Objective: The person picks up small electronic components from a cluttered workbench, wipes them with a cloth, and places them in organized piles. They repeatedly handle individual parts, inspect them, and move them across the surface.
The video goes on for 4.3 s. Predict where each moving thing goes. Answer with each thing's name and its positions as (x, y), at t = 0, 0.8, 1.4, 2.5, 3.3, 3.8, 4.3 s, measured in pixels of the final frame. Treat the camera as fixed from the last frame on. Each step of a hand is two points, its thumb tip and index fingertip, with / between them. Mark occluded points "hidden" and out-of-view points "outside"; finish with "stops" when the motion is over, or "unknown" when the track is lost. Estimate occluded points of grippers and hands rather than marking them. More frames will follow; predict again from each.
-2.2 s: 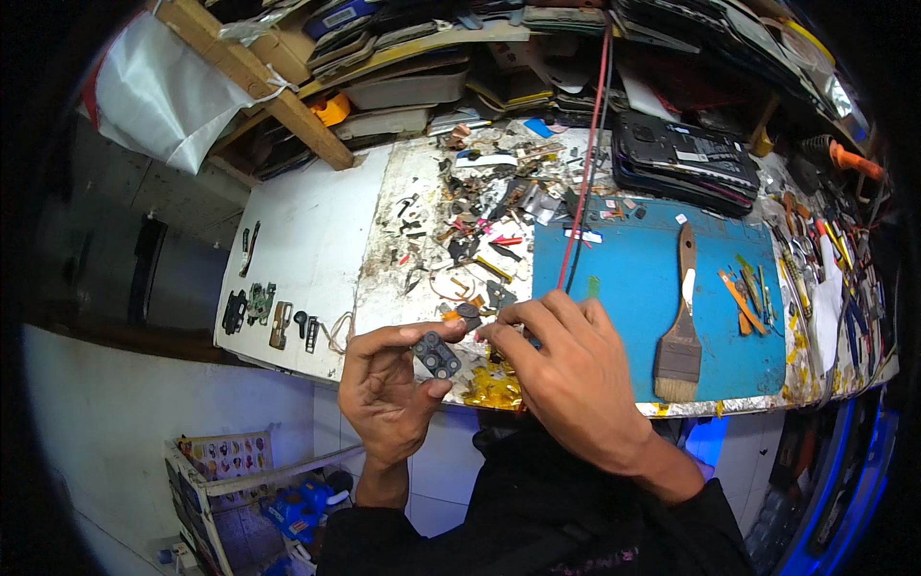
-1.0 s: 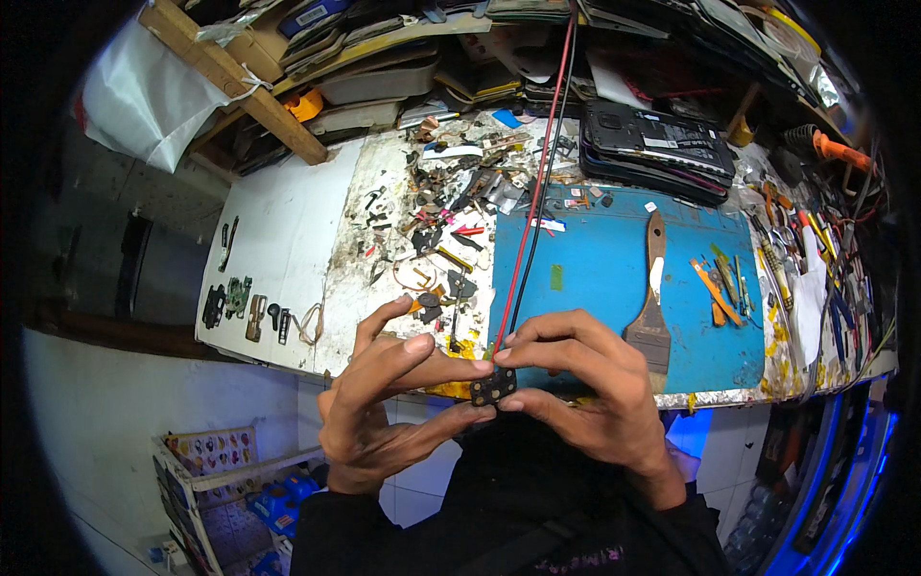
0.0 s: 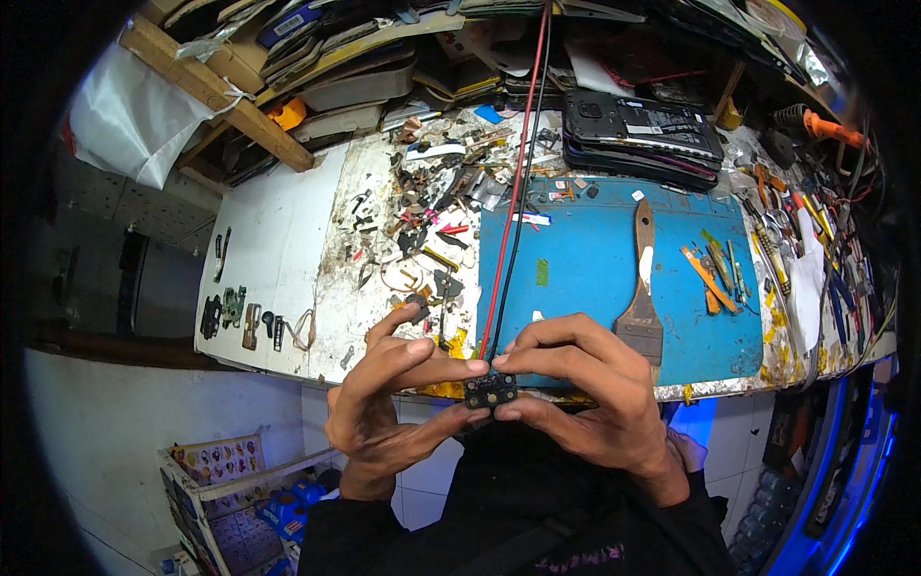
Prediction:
black phone camera lens cover: (491, 390) (486, 390) (470, 377) (550, 368) hidden hidden (556, 368)
white wiping cloth: (804, 281) (804, 281) (804, 281) (828, 294) (535, 350) (557, 370) (647, 338)
left hand: (485, 408)/(423, 339) (485, 405)/(422, 339) (476, 405)/(442, 347) (519, 378)/(542, 317) (554, 394)/(543, 331) (551, 380)/(536, 319) (536, 379)/(480, 326)
right hand: (504, 419)/(503, 359) (503, 415)/(506, 363) (561, 392)/(578, 342) (805, 328)/(820, 309) (564, 419)/(562, 380) (590, 379)/(586, 356) (699, 306)/(707, 287)

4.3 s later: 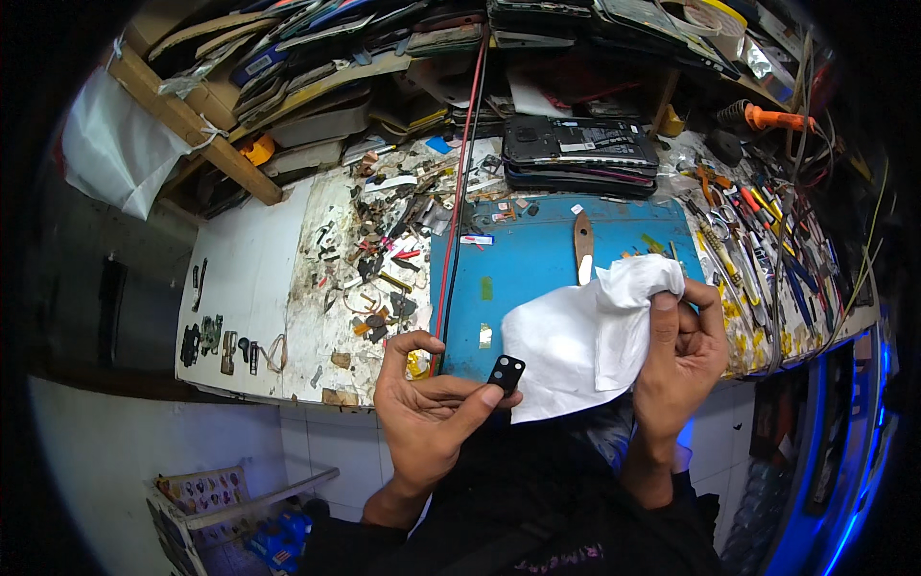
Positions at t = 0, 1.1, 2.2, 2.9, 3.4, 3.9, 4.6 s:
black phone camera lens cover: (505, 374) (500, 368) (511, 398) (505, 402) (500, 404) (502, 362) (524, 405)
white wiping cloth: (587, 338) (544, 379) (541, 408) (509, 411) (531, 399) (527, 375) (548, 371)
left hand: (487, 385)/(433, 340) (480, 388)/(444, 341) (490, 394)/(491, 361) (497, 404)/(480, 386) (481, 386)/(465, 374) (467, 368)/(466, 362) (550, 437)/(522, 361)
right hand: (635, 303)/(643, 285) (548, 378)/(542, 336) (524, 404)/(530, 387) (511, 404)/(501, 383) (536, 390)/(553, 367) (522, 370)/(522, 343) (535, 374)/(531, 384)

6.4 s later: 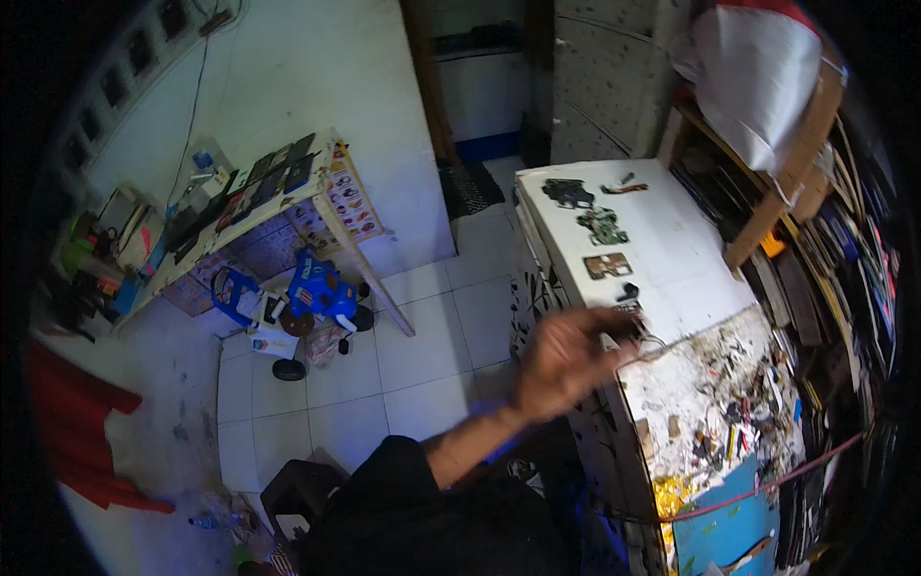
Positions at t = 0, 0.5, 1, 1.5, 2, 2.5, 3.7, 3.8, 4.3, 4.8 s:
black phone camera lens cover: (633, 331) (286, 176) hidden hidden hidden hidden hidden hidden hidden hidden
left hand: (622, 362)/(635, 328) (289, 181)/(285, 186) (272, 180)/(266, 187) (479, 210)/(471, 214) (729, 363)/(746, 350) (724, 394)/(738, 382) (722, 442)/(747, 447) (715, 446)/(741, 457) (685, 453)/(728, 461) (713, 445)/(737, 436)

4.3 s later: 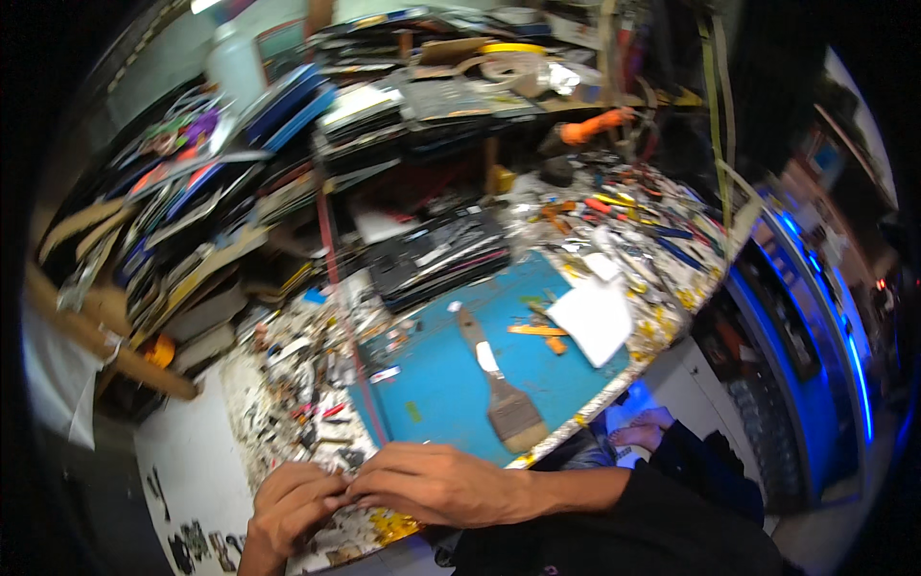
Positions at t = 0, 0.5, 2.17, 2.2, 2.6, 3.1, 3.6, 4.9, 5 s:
left hand: (352, 502)/(336, 491) (340, 462)/(319, 451) (297, 430)/(274, 416) (297, 430)/(275, 416) (290, 423)/(272, 415) (266, 407)/(248, 407) (267, 405)/(249, 407) (272, 409)/(266, 392) (257, 400)/(250, 383)
right hand: (372, 508)/(355, 488) (688, 230)/(687, 224) (376, 269)/(367, 273) (381, 270)/(372, 274) (331, 286)/(329, 288) (464, 413)/(457, 409) (319, 320)/(311, 321) (282, 316)/(288, 295) (284, 327)/(297, 304)

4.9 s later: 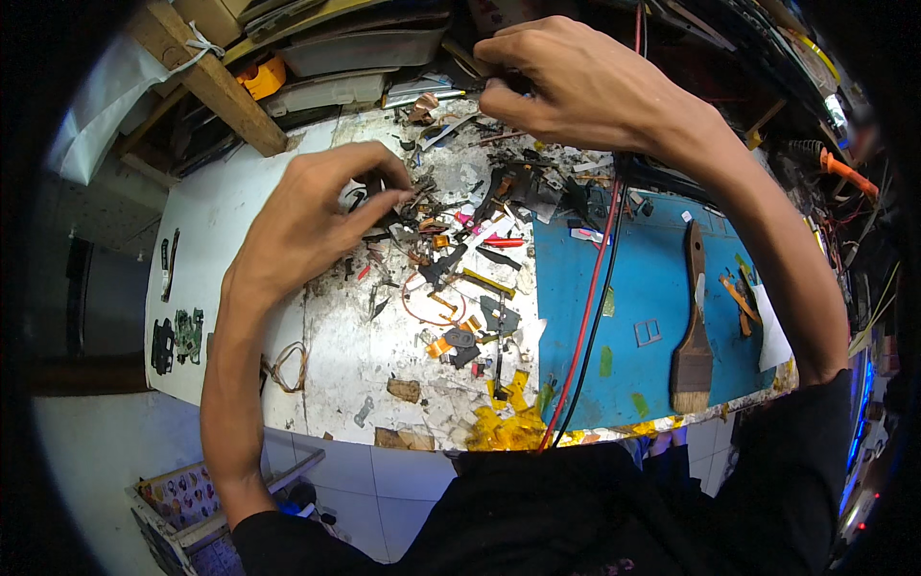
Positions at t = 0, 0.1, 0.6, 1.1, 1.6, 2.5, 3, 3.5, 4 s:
tiny dark electronic component: hidden hidden hidden (435, 181) (430, 169) (418, 164) (411, 162) (447, 162) (441, 213)
left hand: (400, 200)/(403, 175) (388, 178)/(389, 152) (423, 209)/(423, 176) (423, 193)/(431, 169) (415, 176)/(419, 163) (398, 161)/(401, 174) (402, 163)/(406, 167) (427, 195)/(432, 132) (426, 241)/(418, 181)
right hand: (499, 92)/(511, 77) (495, 106)/(519, 92) (495, 178)/(507, 155) (519, 169)/(521, 152) (460, 168)/(461, 131) (444, 211)/(416, 186) (424, 145)/(423, 123) (458, 176)/(437, 142) (466, 212)/(455, 132)

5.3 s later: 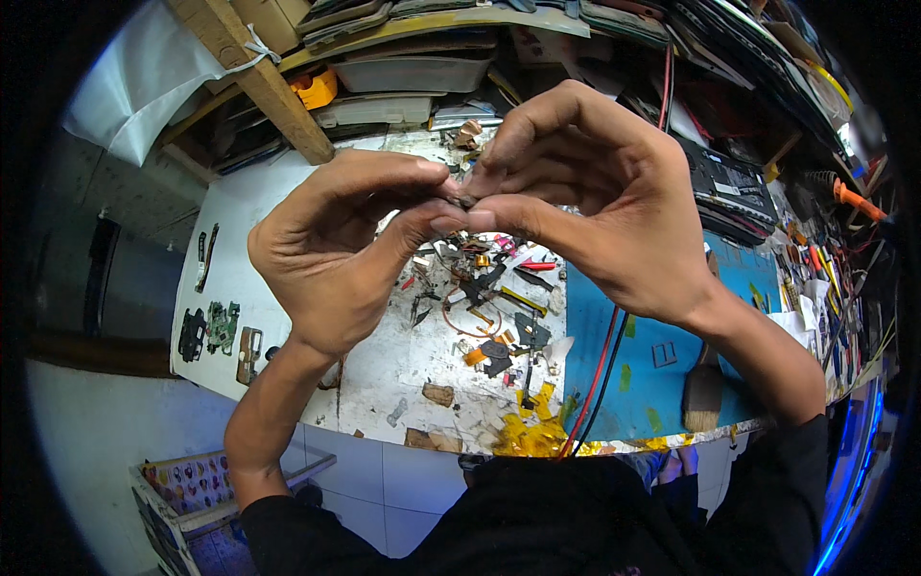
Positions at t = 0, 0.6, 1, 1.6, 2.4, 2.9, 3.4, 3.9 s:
tiny dark electronic component: (459, 203) (479, 227) (478, 217) (465, 208) hidden hidden hidden hidden
left hand: (438, 216)/(429, 169) (457, 248)/(411, 167) (458, 239)/(418, 155) (437, 217)/(437, 187) (368, 170)/(371, 204) (384, 180)/(369, 230) (371, 172)/(371, 201) (380, 188)/(365, 224)
right hand: (484, 220)/(491, 154) (496, 240)/(507, 174) (499, 236)/(508, 165) (498, 222)/(497, 165) (550, 261)/(571, 240) (750, 385)/(764, 375) (740, 390)/(752, 377) (741, 396)/(755, 377)

